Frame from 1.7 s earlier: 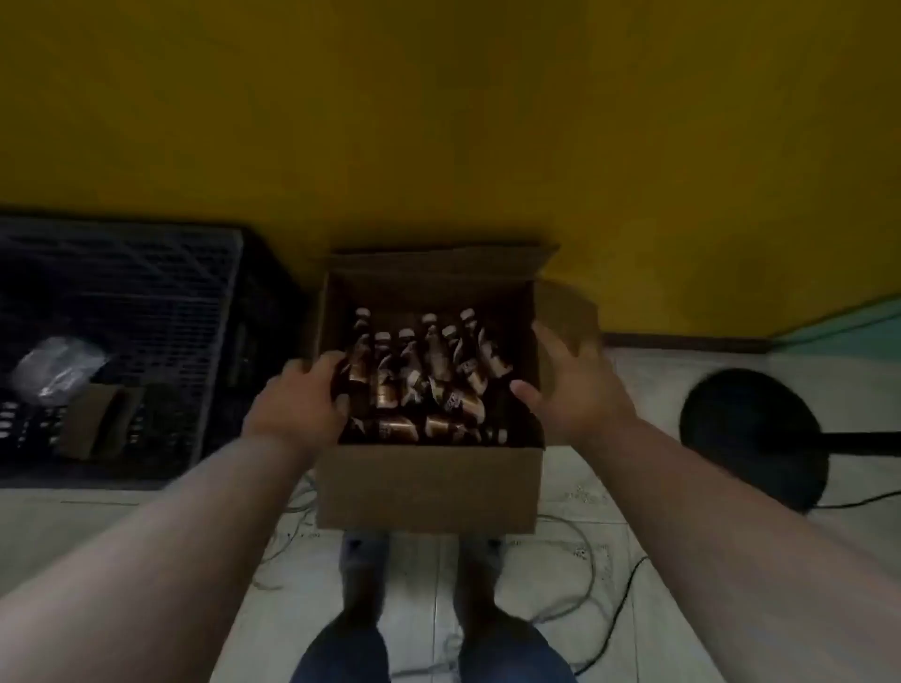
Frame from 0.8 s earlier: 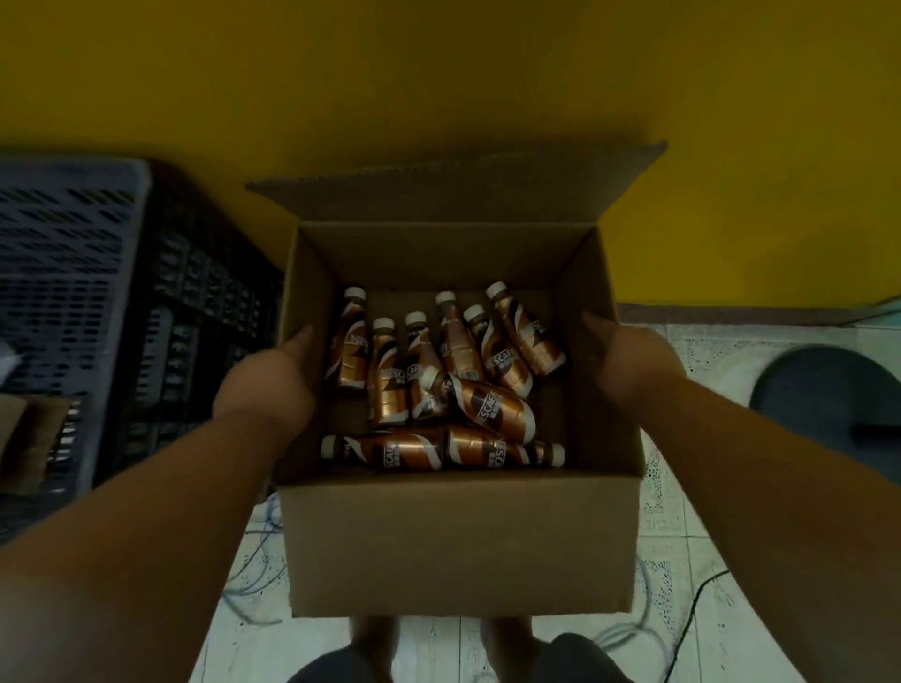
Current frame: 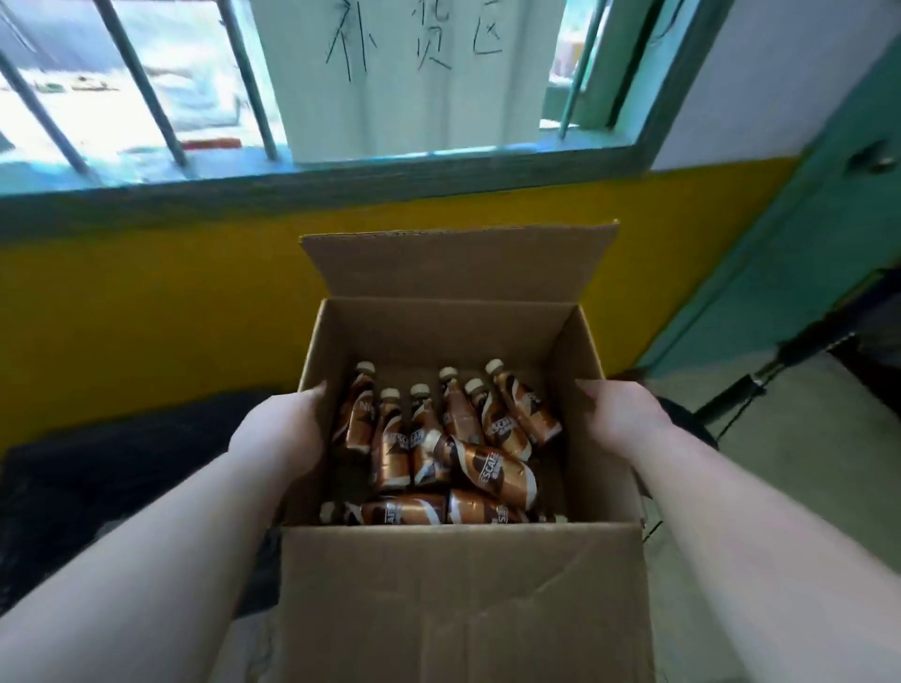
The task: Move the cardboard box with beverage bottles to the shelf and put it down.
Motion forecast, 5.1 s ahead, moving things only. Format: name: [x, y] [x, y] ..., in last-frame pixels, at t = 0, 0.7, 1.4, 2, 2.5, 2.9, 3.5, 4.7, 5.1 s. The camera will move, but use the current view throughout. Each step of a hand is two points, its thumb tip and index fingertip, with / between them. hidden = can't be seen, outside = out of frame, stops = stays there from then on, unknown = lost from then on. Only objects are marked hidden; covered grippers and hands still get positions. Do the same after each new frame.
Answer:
open cardboard box: [458, 444] [644, 529] outside outside outside hidden hidden hidden hidden
left hand: [295, 430]/[322, 370] [556, 436]/[594, 401] outside outside unknown
right hand: [593, 409]/[580, 375] outside outside unknown

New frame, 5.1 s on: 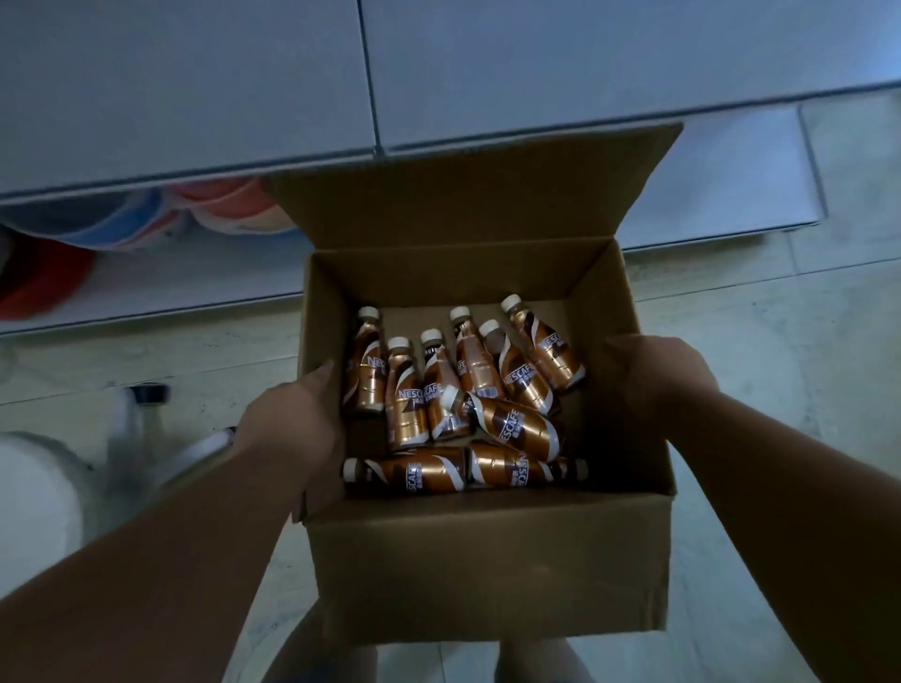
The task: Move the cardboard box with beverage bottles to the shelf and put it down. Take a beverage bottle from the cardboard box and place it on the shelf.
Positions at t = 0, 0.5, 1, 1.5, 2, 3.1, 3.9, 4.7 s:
open cardboard box: [479, 394] [472, 361] [457, 354] [456, 363] stops
brown Nescafe bottle: [507, 423] [507, 423] [507, 423] [507, 423] [507, 423] [470, 365] [221, 274] outside
left hand: [317, 411]/[321, 347] [366, 381]/[368, 342] [362, 383]/[365, 346] [370, 404]/[375, 364] [392, 401]/[413, 375] [426, 364]/[449, 349] [238, 326]/[262, 276] [230, 47]/[235, 26]
right hand: [622, 365]/[608, 350] [575, 345]/[559, 323] [556, 350]/[540, 326] [497, 380]/[501, 367] [461, 409]/[482, 390] [463, 361]/[481, 348] [224, 231]/[270, 241] outside

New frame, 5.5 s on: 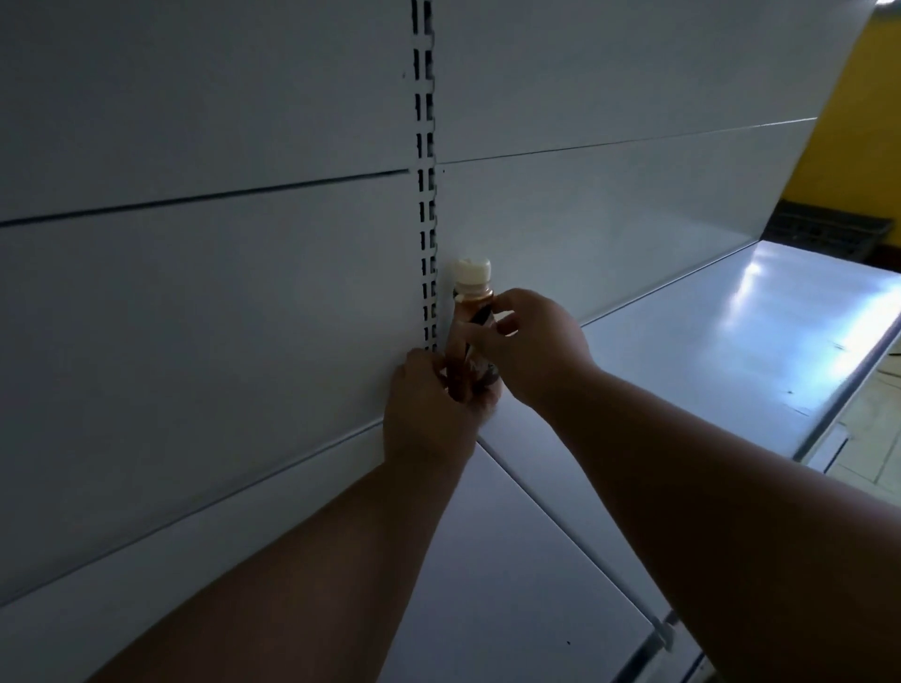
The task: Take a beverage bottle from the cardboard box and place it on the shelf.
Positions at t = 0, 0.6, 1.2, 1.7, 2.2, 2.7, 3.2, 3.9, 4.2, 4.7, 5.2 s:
brown Nescafe bottle: outside outside outside outside outside outside outside hidden outside [625, 364] [580, 325]
left hand: [500, 391]/[457, 376] [505, 395]/[473, 392] outside outside outside outside outside unknown
right hand: [461, 325]/[482, 308] [489, 348]/[515, 314] outside outside outside outside outside unknown

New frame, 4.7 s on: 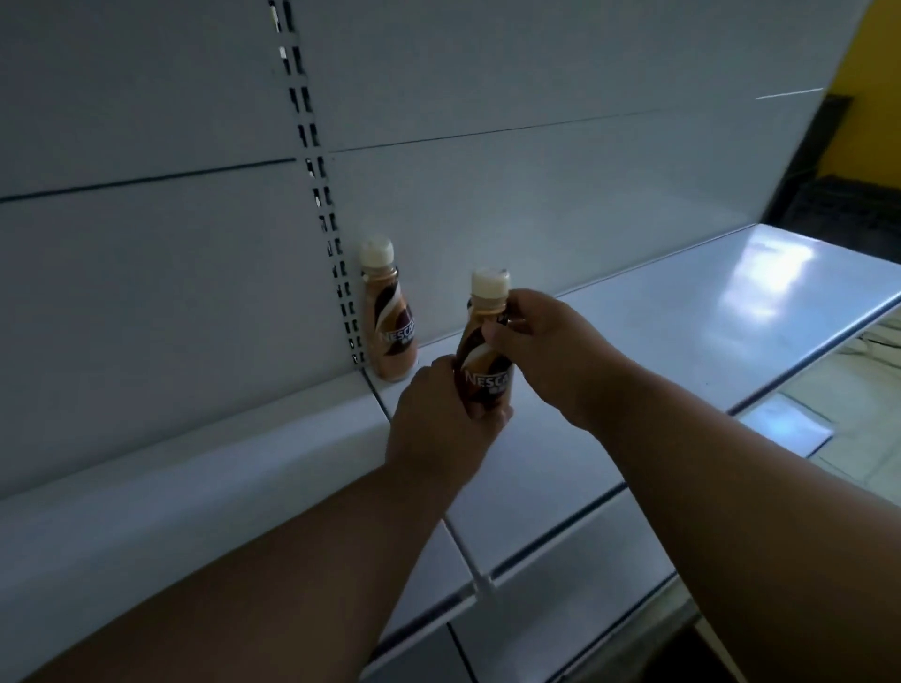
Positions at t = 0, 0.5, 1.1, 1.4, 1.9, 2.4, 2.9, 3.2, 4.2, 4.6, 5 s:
brown Nescafe bottle: [484, 346] [463, 310] [434, 292] stops
brown Nescafe bottle: outside outside outside outside outside outside outside outside outside [738, 572] [580, 342]
left hand: [513, 404]/[481, 379] [494, 374]/[457, 367] [469, 383]/[453, 338] [472, 385]/[457, 343] [621, 575]/[608, 499] outside outside outside outside outside/[693, 603] [623, 426]/[562, 391]
right hand: [490, 326]/[477, 312] [458, 300]/[462, 277] [425, 287]/[438, 266] [441, 295]/[456, 261] [666, 540]/[689, 470] outside outside outside outside [731, 482]/[702, 486] [573, 308]/[579, 317]

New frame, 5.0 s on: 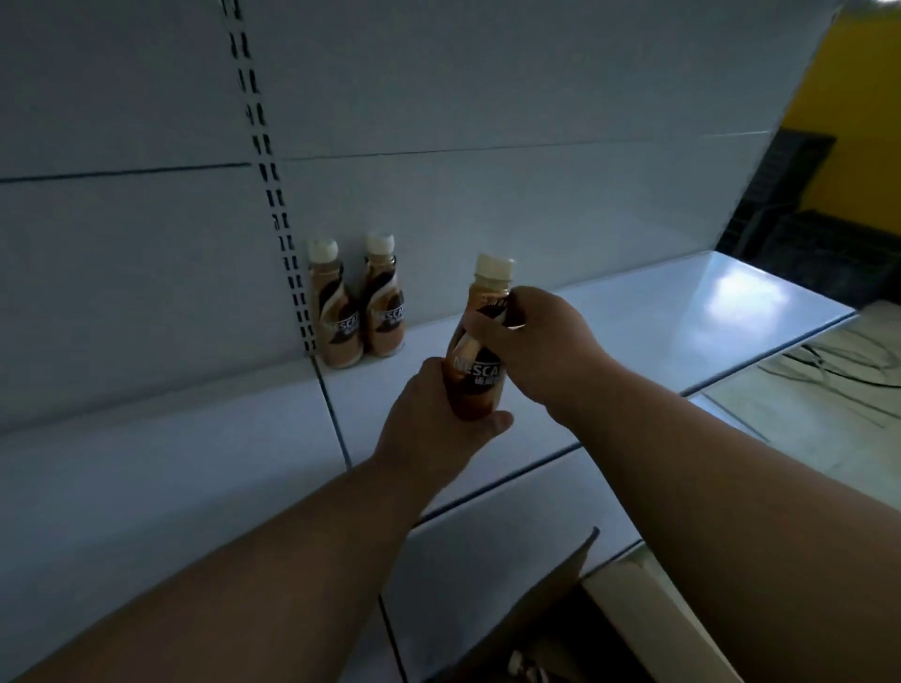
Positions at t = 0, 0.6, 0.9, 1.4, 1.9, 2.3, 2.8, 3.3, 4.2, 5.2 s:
brown Nescafe bottle: [479, 339] [427, 296] [424, 289] stops
brown Nescafe bottle: outside outside outside outside outside outside outside outside [501, 366] [456, 280]
left hand: [514, 416]/[472, 384] [445, 359]/[416, 346] [442, 361]/[414, 341] [448, 371]/[434, 342] [512, 625]/[514, 562] outside outside outside [526, 441]/[504, 417] [492, 343]/[483, 315]
right hand: [470, 309]/[480, 318] [417, 281]/[423, 278] [405, 271]/[419, 257] [441, 296]/[457, 274] [555, 572]/[584, 516] outside outside outside [494, 371]/[506, 353] [465, 277]/[461, 260]

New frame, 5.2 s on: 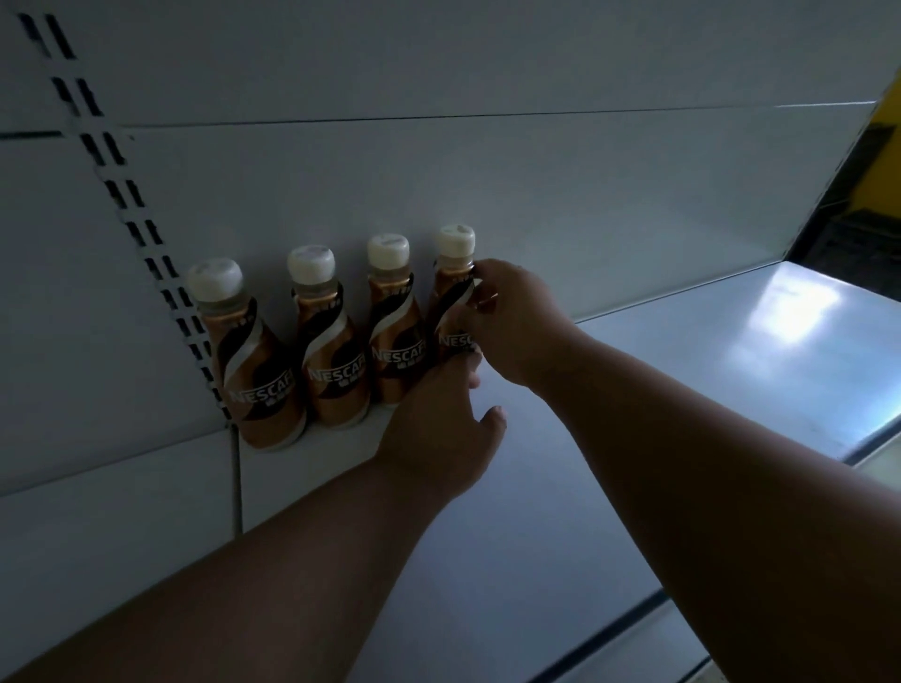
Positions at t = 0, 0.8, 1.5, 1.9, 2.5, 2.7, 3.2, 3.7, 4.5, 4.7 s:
brown Nescafe bottle: outside outside outside outside outside outside hidden [582, 400] [518, 293] [514, 288]
left hand: [499, 409]/[486, 364] outside outside outside outside outside outside [590, 505]/[511, 405] [554, 395]/[548, 352] [547, 383]/[543, 351]
right hand: [458, 312]/[454, 285] outside outside outside outside outside outside/[822, 633] [531, 339]/[574, 335] [512, 302]/[517, 280] [513, 296]/[508, 279]

